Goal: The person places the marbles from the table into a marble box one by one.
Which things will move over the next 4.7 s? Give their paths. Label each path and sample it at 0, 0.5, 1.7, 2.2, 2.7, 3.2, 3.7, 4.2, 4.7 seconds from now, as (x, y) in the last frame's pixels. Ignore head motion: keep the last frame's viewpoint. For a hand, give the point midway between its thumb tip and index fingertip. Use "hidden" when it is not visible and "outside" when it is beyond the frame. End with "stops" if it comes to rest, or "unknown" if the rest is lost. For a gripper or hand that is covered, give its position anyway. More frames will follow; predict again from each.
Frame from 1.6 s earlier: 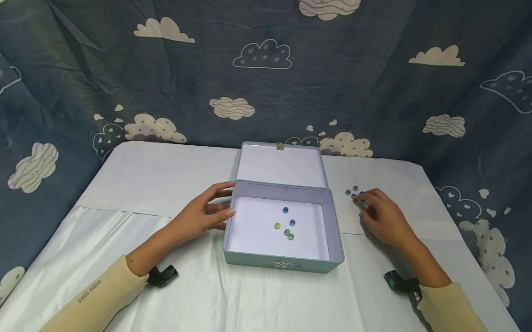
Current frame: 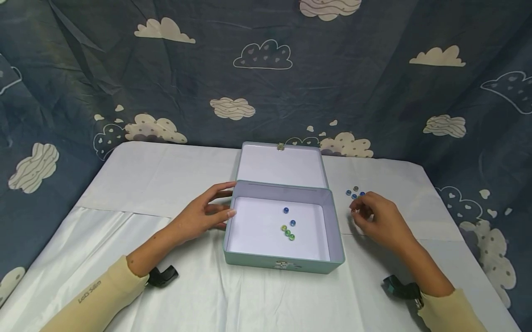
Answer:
red marble: (352, 213) (348, 212) (337, 220) (291, 228) stops
pale green marble: (359, 198) (359, 198) (359, 198) (359, 198) (359, 198) (359, 198) (359, 198) (360, 199) (362, 209)
right hand: (359, 212) (354, 213) (342, 222) (346, 218) (354, 211) (361, 205) (368, 202) (368, 203) (368, 208)

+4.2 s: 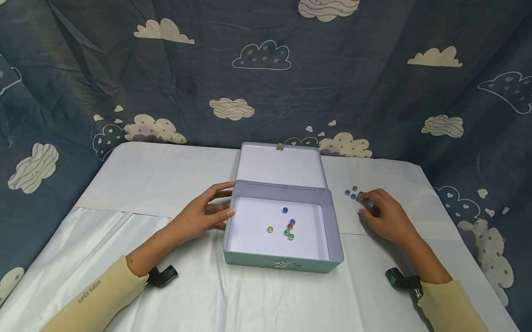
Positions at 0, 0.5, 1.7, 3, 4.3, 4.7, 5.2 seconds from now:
pale green marble: (358, 198) (361, 208) (352, 209) (337, 220) (291, 227) stops
right hand: (366, 203) (367, 208) (359, 208) (344, 221) (343, 220) (346, 216) (354, 208)

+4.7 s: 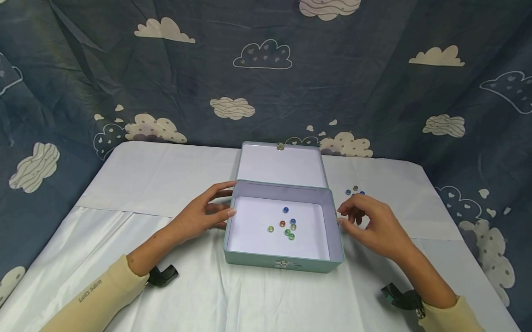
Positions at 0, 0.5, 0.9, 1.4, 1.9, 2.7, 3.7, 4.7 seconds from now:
dark blue marble: (362, 193) (362, 193) (362, 193) (362, 193) (362, 195) (362, 193) (364, 207) (352, 208)
right hand: (347, 216) (355, 208) (362, 203) (369, 198) (368, 200) (368, 200) (370, 207) (358, 209)

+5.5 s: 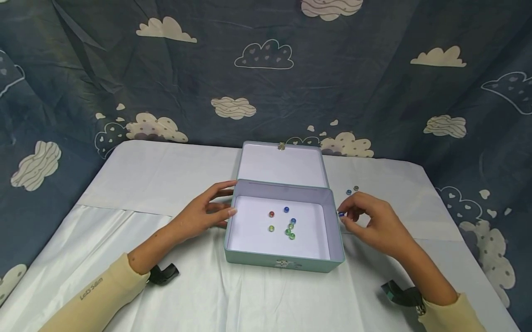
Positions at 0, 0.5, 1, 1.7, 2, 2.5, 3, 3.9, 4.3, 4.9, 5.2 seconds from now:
dark blue marble: (342, 214) (338, 216) (296, 225) stops
light blue marble: (354, 196) (354, 196) (354, 196) (354, 196) (354, 196) (354, 196) (355, 196) (355, 197) (360, 208) (355, 209) (354, 209)
right hand: (348, 215) (344, 216) (345, 215) (349, 210) (354, 204) (361, 200) (362, 201) (361, 203) (365, 208) (363, 208) (361, 208)

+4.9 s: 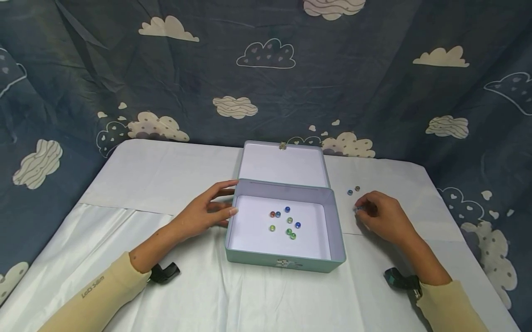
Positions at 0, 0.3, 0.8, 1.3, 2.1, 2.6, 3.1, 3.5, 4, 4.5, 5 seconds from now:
light blue marble: (357, 209) (355, 209) (350, 211) (344, 217) (341, 227) (291, 223) stops
right hand: (365, 209) (362, 209) (356, 211) (350, 217) (346, 227) (345, 226) (349, 219) (356, 209) (366, 200) (365, 196) (363, 190)

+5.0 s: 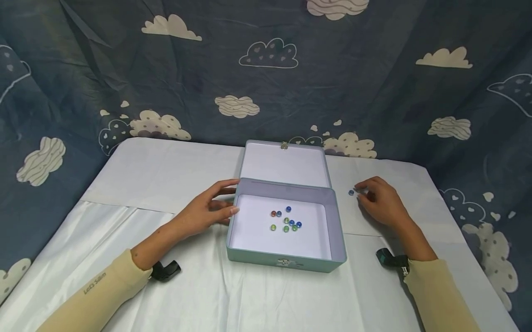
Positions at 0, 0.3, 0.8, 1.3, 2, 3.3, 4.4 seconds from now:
brownish green marble: (358, 190) (358, 194) (360, 193) (360, 193) (349, 193) (339, 202) (300, 217)
right hand: (364, 191) (365, 194) (367, 193) (367, 193) (356, 192) (345, 202) (351, 195)

